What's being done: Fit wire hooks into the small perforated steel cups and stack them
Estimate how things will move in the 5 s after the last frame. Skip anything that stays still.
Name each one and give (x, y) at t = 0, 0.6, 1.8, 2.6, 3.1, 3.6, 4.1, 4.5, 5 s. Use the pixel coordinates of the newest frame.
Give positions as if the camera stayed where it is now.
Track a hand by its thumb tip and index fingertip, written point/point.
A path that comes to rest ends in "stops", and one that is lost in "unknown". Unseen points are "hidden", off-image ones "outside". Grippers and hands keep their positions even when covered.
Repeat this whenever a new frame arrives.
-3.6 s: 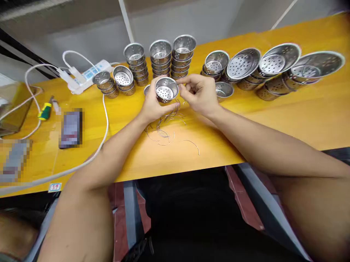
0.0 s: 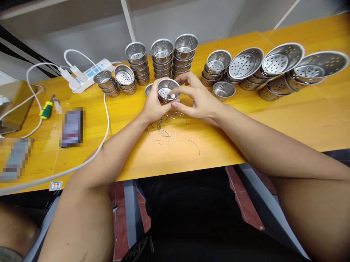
small perforated steel cup: (167, 90) (177, 93) (221, 56) stops
small perforated steel cup: (149, 90) (149, 90) (155, 91) (157, 86) stops
left hand: (176, 104)/(169, 78) (178, 113)/(172, 77) (165, 94)/(153, 71) (167, 90)/(149, 71) (165, 91)/(152, 78) unknown
right hand: (170, 111)/(167, 97) (172, 111)/(167, 80) (208, 63)/(214, 37) (183, 122)/(174, 106) (169, 129)/(160, 112) (165, 127)/(156, 106) (165, 119)/(163, 117) (168, 117)/(167, 118) (171, 112)/(170, 113)

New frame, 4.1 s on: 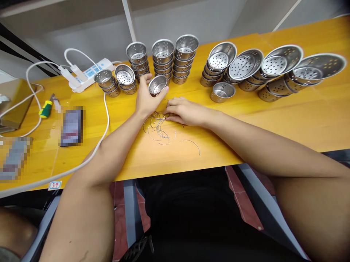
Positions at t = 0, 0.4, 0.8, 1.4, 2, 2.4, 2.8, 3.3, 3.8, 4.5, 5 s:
small perforated steel cup: (157, 86) (159, 86) (157, 87) (156, 82) (159, 85) (171, 92) (175, 96) (174, 97) (172, 95) (171, 93) (169, 91)
thin curved wire hook: hidden hidden (170, 109) (171, 103) (185, 90) (186, 96) (185, 92) (180, 91) (178, 92) hidden hidden
left hand: (167, 90)/(153, 75) (168, 93)/(154, 77) (168, 95)/(153, 80) (166, 95)/(149, 70) (170, 94)/(157, 76) (181, 114)/(169, 80) (183, 117)/(175, 85) (182, 112)/(176, 86) (182, 110)/(175, 85) (179, 107)/(172, 82) (177, 104)/(170, 75)
right hand: (166, 119)/(163, 117) (168, 117)/(167, 118) (171, 112)/(171, 113) (172, 104)/(169, 103) (181, 83)/(180, 83) (175, 88)/(180, 88) (174, 88)/(178, 89) (174, 88)/(177, 90) (175, 98)/(183, 92) (177, 95)/(178, 87) (173, 108)/(168, 98)

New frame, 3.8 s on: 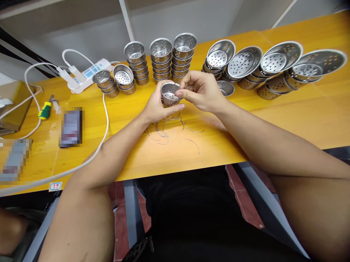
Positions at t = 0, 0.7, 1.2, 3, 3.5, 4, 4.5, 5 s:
small perforated steel cup: (171, 94) (169, 92) (167, 90) (229, 79) (230, 80) stops
left hand: (181, 109)/(174, 85) (178, 106)/(171, 81) (175, 103)/(168, 74) (176, 107)/(176, 88) (176, 107)/(175, 89) (151, 81)/(136, 60) (150, 88)/(142, 72) (154, 88)/(137, 66)
right hand: (174, 98)/(181, 91) (175, 94)/(177, 86) (171, 108)/(166, 97) (228, 91)/(222, 75) unknown

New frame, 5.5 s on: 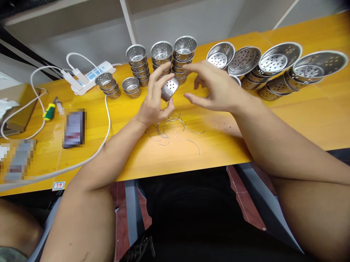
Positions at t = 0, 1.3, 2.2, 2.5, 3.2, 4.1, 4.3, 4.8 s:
small perforated steel cup: (170, 88) hidden (160, 91) (157, 89) (159, 88) (160, 90) (164, 88) (165, 93)
thin curved wire hook: hidden hidden hidden hidden (166, 105) (172, 100) (179, 90) (177, 94)
right hand: (185, 96)/(181, 74) (180, 149)/(178, 144) (161, 123)/(161, 124) (163, 119)/(162, 121) (174, 107)/(173, 107) (173, 101)/(172, 101) (176, 88)/(176, 90) (167, 90)/(173, 91)

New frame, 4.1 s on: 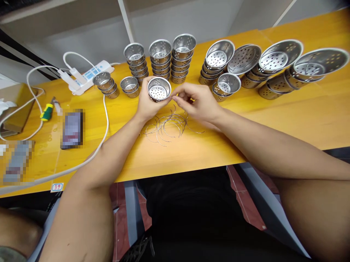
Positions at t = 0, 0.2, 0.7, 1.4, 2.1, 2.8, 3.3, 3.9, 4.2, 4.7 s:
small perforated steel cup: (159, 90) (162, 87) (164, 92) (168, 95) (167, 93) (167, 93) (164, 89) (165, 90) (166, 90) (187, 80)
thin curved wire hook: (172, 99) (179, 89) (177, 94) (177, 88) (175, 91) (173, 92) hidden hidden hidden hidden
left hand: (170, 103)/(157, 79) (171, 102)/(158, 76) (174, 106)/(165, 82) (177, 114)/(168, 84) (175, 109)/(170, 83) (175, 108)/(169, 83) (171, 105)/(163, 77) (170, 104)/(163, 78) (171, 107)/(164, 79) (177, 113)/(169, 79)
right hand: (172, 100)/(171, 101) (176, 87)/(176, 89) (166, 89)/(172, 91) (167, 87)/(174, 89) (173, 97)/(177, 91) (170, 99)/(174, 92) (172, 99)/(169, 85) (172, 103)/(163, 91) (169, 105)/(161, 94) (181, 98)/(175, 69)

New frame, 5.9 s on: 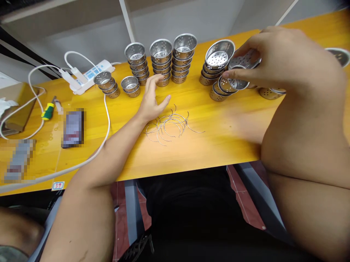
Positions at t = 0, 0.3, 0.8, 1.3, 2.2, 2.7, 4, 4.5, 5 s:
small perforated steel cup: (130, 84) (130, 84) (132, 83) (142, 85) (141, 83) (163, 87) (163, 88) (173, 94) (176, 96)
thin curved wire hook: hidden hidden hidden hidden (178, 95) (185, 90) (186, 89) (181, 89) (180, 87)
left hand: (169, 100)/(163, 77) (159, 88)/(149, 72) (148, 87)/(139, 81) (151, 88)/(138, 75) (153, 86)/(136, 70) (172, 98)/(160, 75) (170, 96)/(161, 76) (181, 106)/(171, 82) (182, 114)/(173, 82)
right hand: (224, 77)/(231, 64) (228, 66)/(236, 62) (179, 126)/(173, 113) (173, 117)/(172, 118) (171, 94)/(175, 93) (177, 82)/(182, 86) (175, 82)/(183, 85) (170, 87)/(179, 88) (170, 86)/(181, 88)

